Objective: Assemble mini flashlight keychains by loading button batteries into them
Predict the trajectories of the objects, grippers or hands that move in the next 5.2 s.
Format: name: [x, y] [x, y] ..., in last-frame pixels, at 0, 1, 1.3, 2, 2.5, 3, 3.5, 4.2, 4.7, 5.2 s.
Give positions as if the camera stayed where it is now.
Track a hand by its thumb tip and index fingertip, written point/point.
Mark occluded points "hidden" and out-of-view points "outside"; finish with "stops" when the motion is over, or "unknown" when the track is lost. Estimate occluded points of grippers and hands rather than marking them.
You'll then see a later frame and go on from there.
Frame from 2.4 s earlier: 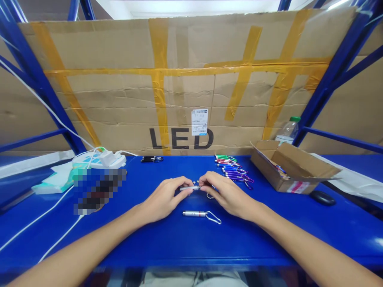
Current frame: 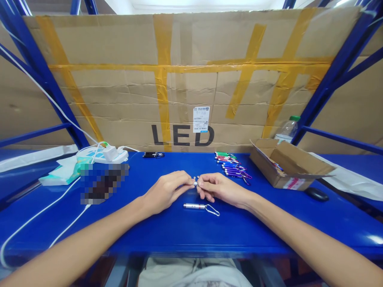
silver mini flashlight: [191, 183] [188, 184] [190, 186] [189, 181] [191, 185] [191, 183] [188, 181] [188, 181] [188, 182] [185, 179]
left hand: [192, 187]/[194, 187] [196, 186]/[191, 187] [194, 188]/[192, 189] [192, 184]/[192, 184] [192, 188]/[193, 188] [192, 187]/[194, 186] [194, 184]/[192, 185] [194, 184]/[193, 184] [196, 184]/[192, 184] [193, 178]/[191, 178]
right hand: [195, 182]/[201, 193] [200, 188]/[200, 194] [197, 186]/[201, 193] [196, 180]/[199, 188] [196, 184]/[200, 193] [196, 184]/[199, 184] [201, 185]/[197, 189] [196, 180]/[200, 183] [199, 184]/[202, 192] [211, 187]/[210, 187]

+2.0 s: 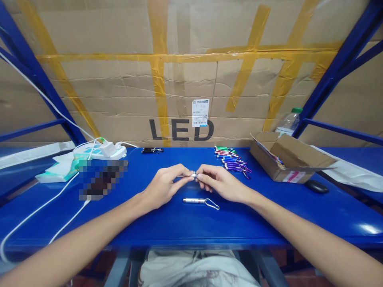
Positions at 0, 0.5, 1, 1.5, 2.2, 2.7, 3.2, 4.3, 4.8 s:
silver carabiner clip: hidden hidden hidden hidden hidden hidden [209, 184] [203, 177] [200, 176]
right hand: [196, 175]/[198, 183] [195, 179]/[200, 188] [195, 179]/[198, 179] [200, 179]/[197, 183] [195, 174]/[199, 178] [198, 179]/[202, 187] [211, 181]/[210, 182] [203, 176]/[199, 175] [201, 175]/[198, 176]

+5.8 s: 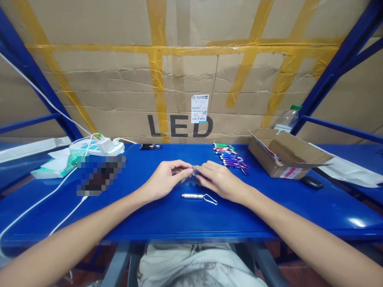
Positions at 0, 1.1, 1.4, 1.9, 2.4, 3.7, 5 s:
silver mini flashlight: [187, 170] [187, 174] [187, 174] [180, 169] [189, 185] [201, 189] [201, 189]
silver mini flashlight: hidden hidden hidden hidden hidden [185, 165] [187, 175]
silver carabiner clip: [196, 171] [196, 172] [195, 172] [194, 168] [201, 183] [214, 188] [214, 188]
left hand: [195, 170]/[195, 171] [195, 179]/[192, 175] [196, 178]/[192, 175] [191, 168]/[190, 169] [194, 186]/[196, 185] [187, 171]/[187, 168] [197, 182]/[196, 179]
right hand: [197, 177]/[192, 174] [197, 174]/[192, 178] [199, 175]/[192, 177] [199, 172]/[190, 168] [205, 177]/[206, 187] [199, 173]/[197, 176] [190, 179]/[195, 173]

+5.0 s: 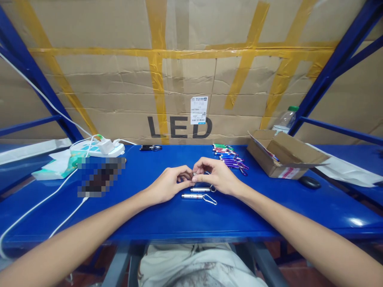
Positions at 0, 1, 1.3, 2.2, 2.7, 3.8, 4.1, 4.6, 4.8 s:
left hand: [197, 182]/[196, 179] [190, 176]/[191, 174] [189, 176]/[190, 174] [192, 180]/[192, 177] [192, 179]/[193, 176] [192, 179]/[192, 176] [193, 179]/[191, 176] [192, 177]/[191, 174] [190, 176]/[191, 173]
right hand: [190, 179]/[195, 173] [201, 170]/[192, 167] [201, 172]/[190, 171] [196, 172]/[196, 173] [203, 166]/[194, 165] [197, 171]/[194, 172] [198, 173]/[192, 174] [213, 160]/[207, 160] [207, 169]/[208, 169]

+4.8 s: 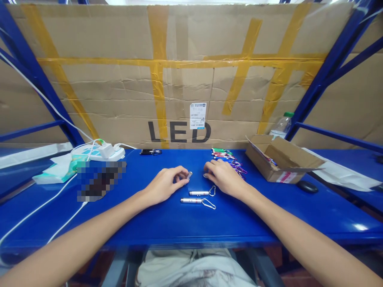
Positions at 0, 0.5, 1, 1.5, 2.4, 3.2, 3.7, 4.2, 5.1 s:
silver carabiner clip: hidden hidden hidden hidden hidden [205, 169] [194, 171] [192, 173] [191, 171]
left hand: [189, 180]/[189, 177] [190, 180]/[191, 177] [193, 175]/[190, 181] [188, 178]/[187, 178] [190, 176]/[186, 179] [187, 172]/[188, 170] [190, 175]/[191, 173] [189, 178]/[190, 176] [186, 172]/[186, 170]
right hand: [206, 173]/[206, 174] [199, 173]/[196, 176] [198, 174]/[193, 168] [194, 175]/[197, 166] [193, 165]/[200, 177] [205, 163]/[202, 161] [194, 172]/[191, 175] [193, 175]/[189, 180] [192, 174]/[189, 179]

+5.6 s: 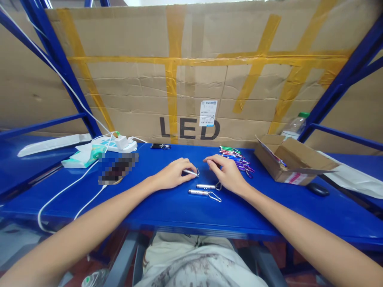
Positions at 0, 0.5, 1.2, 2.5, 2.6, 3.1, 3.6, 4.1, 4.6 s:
silver flashlight keychain: [200, 192] [200, 192] [200, 192] [195, 184] stops
silver mini flashlight: [206, 187] [206, 187] [206, 187] [206, 187] [203, 182] [202, 180] [196, 178] stops
silver mini flashlight: [190, 172] [194, 177] [201, 174] [200, 180] [199, 179] [199, 178] [197, 176] stops
silver carabiner clip: [218, 186] [218, 186] [218, 186] [217, 186] [216, 185] [213, 180] [208, 181] [208, 181] hidden
silver carabiner clip: [198, 172] [205, 179] hidden [214, 181] [213, 180] [212, 178] [209, 178] [207, 178] hidden
left hand: [196, 176]/[198, 175] [187, 162]/[176, 166] [200, 172]/[191, 173] [195, 187]/[198, 180] [196, 187]/[197, 179] [199, 187]/[196, 178] [200, 185]/[196, 176] [193, 183]/[192, 176] [192, 184]/[192, 174]
right hand: [209, 161]/[203, 163] [208, 172]/[199, 173] [206, 179]/[208, 178] [222, 188]/[222, 184] [220, 187]/[222, 185] [216, 181]/[220, 182] [210, 179]/[213, 182] [210, 178]/[204, 179] [200, 182]/[198, 177]

